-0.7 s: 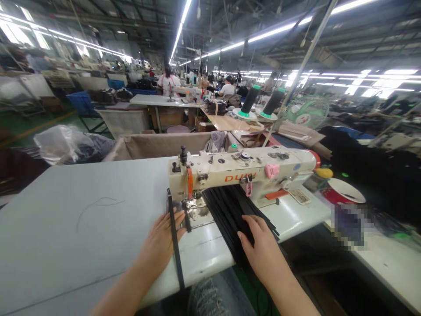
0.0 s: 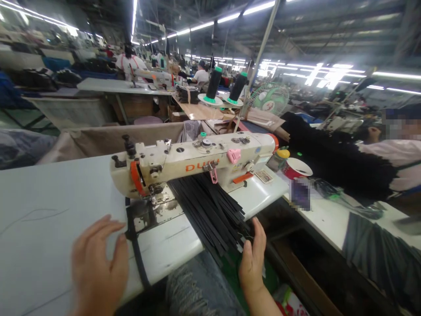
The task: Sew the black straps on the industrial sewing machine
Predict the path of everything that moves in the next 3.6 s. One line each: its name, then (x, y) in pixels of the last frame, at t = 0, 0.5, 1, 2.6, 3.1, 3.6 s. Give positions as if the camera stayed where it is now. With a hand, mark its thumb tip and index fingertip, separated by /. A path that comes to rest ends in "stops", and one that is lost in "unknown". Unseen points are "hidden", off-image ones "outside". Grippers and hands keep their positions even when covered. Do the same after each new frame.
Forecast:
bundle of black straps: (209, 211) (204, 201) (206, 197) hidden (207, 200) (207, 200)
left hand: (131, 232)/(131, 218) (211, 230)/(199, 197) (190, 208)/(190, 195) unknown
right hand: (247, 241)/(254, 221) (226, 213)/(237, 198) (199, 225)/(215, 202) unknown

